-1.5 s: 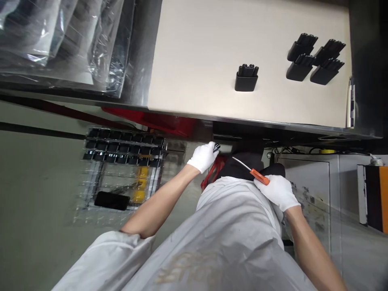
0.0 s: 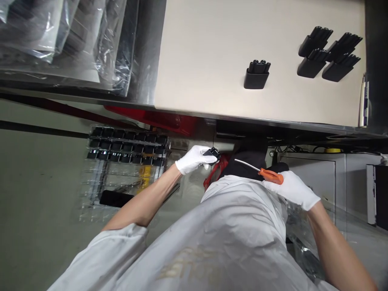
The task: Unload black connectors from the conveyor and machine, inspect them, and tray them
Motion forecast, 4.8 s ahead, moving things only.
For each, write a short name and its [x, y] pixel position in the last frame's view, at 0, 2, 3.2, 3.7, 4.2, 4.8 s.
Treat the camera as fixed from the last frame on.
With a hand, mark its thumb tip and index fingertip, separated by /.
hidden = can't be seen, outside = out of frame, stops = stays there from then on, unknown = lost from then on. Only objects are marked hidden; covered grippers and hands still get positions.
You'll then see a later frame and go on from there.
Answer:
orange-handled tool: [268, 175] hidden hidden hidden hidden [292, 182]

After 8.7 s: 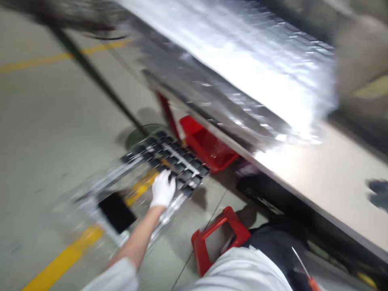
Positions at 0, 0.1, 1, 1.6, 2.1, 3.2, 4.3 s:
black connector: [378, 200] [378, 200] [378, 200] [377, 201] [382, 216] [375, 216] [375, 216]
black connector: [374, 186] [374, 186] [374, 186] [374, 186] [374, 186] [384, 200] [376, 200]
left hand: [174, 178]/[172, 172] [212, 199]/[213, 192] [381, 209]/[378, 196] [380, 208]/[386, 200] outside outside outside/[379, 183]

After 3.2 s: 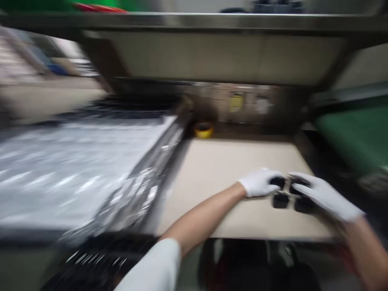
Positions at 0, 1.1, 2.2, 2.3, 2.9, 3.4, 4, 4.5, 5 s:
left hand: [278, 190]/[284, 183] [279, 169]/[271, 168] [271, 163]/[266, 166] [271, 165]/[264, 165] outside outside outside outside unknown
right hand: [291, 188]/[288, 177] outside outside outside outside outside outside outside unknown

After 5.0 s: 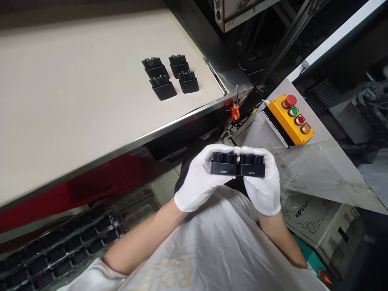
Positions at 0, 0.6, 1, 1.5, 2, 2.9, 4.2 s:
black connector: [252, 165] [229, 153] [234, 166] [236, 184] [238, 188] [232, 177] [199, 122]
black connector: [224, 163] [218, 153] [207, 167] [203, 179] [219, 179] [194, 175] [62, 80]
left hand: [238, 179]/[229, 151] [220, 169]/[221, 132] [212, 177]/[212, 146] [221, 193]/[197, 142] [225, 182]/[213, 151] [207, 185]/[206, 169] [90, 93]/[90, 85]
right hand: [242, 174]/[254, 154] [229, 160]/[231, 131] [223, 173]/[235, 147] [222, 184]/[242, 155] [230, 186]/[233, 169] [230, 175]/[225, 170] [193, 129]/[191, 120]

